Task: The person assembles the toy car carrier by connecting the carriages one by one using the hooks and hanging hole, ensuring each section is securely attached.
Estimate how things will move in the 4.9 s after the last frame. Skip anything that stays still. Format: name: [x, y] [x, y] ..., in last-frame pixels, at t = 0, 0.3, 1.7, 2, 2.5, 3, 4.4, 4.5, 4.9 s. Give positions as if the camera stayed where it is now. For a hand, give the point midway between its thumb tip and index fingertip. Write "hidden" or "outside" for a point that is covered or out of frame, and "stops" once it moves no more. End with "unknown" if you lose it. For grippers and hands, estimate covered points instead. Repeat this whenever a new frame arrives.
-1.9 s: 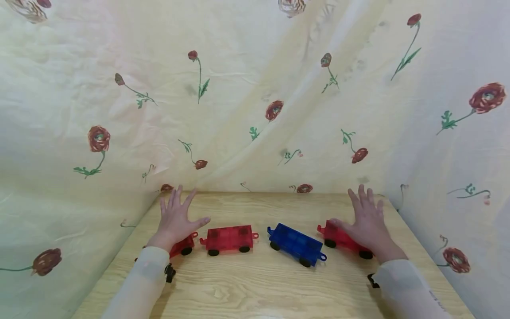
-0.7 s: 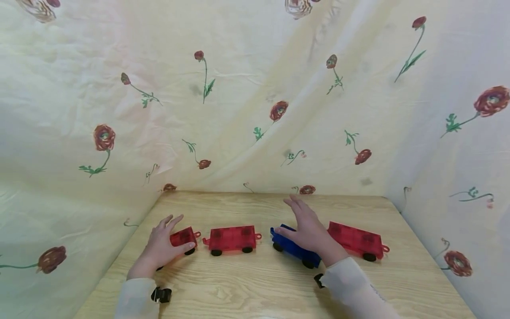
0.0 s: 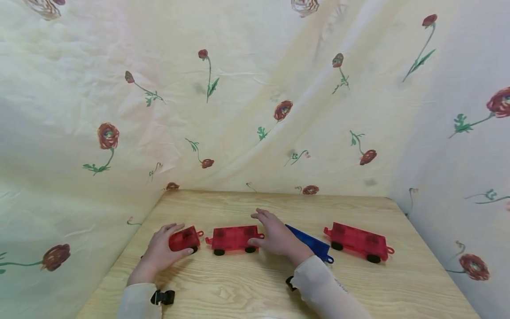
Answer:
left hand: [197, 237] [195, 239] [199, 238] [203, 239] [202, 241] [201, 243] [235, 232] [239, 232] [253, 236]
right hand: [258, 228] [256, 235] [255, 241] [255, 241] [256, 240] [255, 241] [291, 241] [295, 242] [311, 246]

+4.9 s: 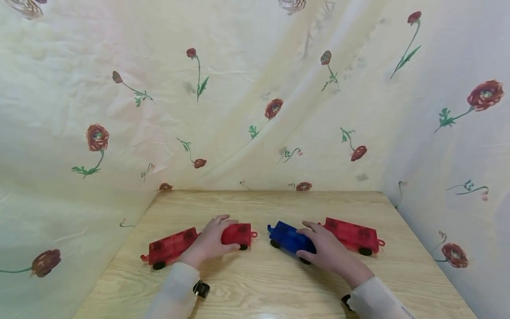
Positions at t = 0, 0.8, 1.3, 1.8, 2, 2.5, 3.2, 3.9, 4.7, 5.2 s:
red toy carriage: [229, 236] [227, 244] [226, 246] [227, 244] [228, 243] [229, 243] stops
blue toy carriage: [295, 242] [296, 243] [296, 244] [296, 244] [296, 245] [295, 247] [289, 252] stops
left hand: [247, 234] [248, 245] [247, 247] [248, 245] [248, 244] [249, 244] [251, 245] stops
right hand: [304, 242] [309, 250] [311, 251] [312, 252] [312, 253] [311, 255] [304, 260] stops

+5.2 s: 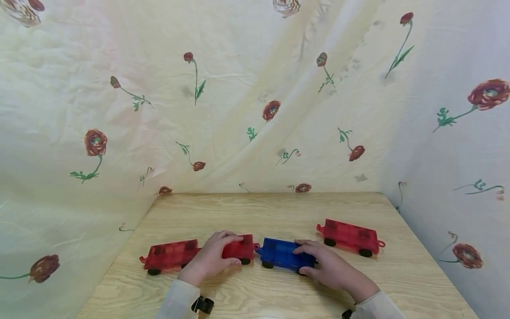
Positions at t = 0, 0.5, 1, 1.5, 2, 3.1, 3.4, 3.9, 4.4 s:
left hand: [251, 250] [250, 250] [251, 251] [249, 250] [249, 252] [250, 254] [251, 252] [263, 243] [287, 246]
right hand: [303, 262] [304, 264] [305, 263] [305, 264] [305, 262] [305, 262] [307, 257] [326, 236] [345, 229]

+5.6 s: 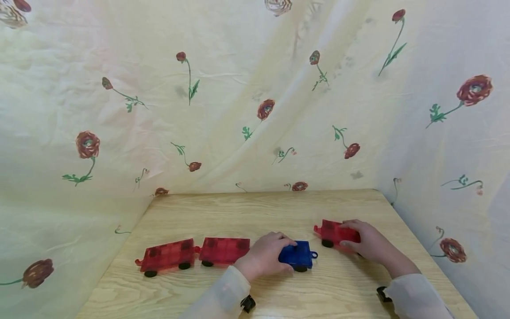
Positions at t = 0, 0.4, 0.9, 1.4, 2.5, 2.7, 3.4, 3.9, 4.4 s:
red toy carriage: [225, 251] [225, 251] [225, 251] [225, 251] [225, 251] [225, 251] [225, 251] [236, 243] [234, 245]
blue toy carriage: [284, 254] [284, 250] [285, 244] [288, 239] stops
left hand: [305, 258] [304, 252] [305, 244] [308, 241] [309, 242] [309, 243] [286, 238] [245, 242] [235, 245]
right hand: [348, 236] [350, 242] [351, 245] stops

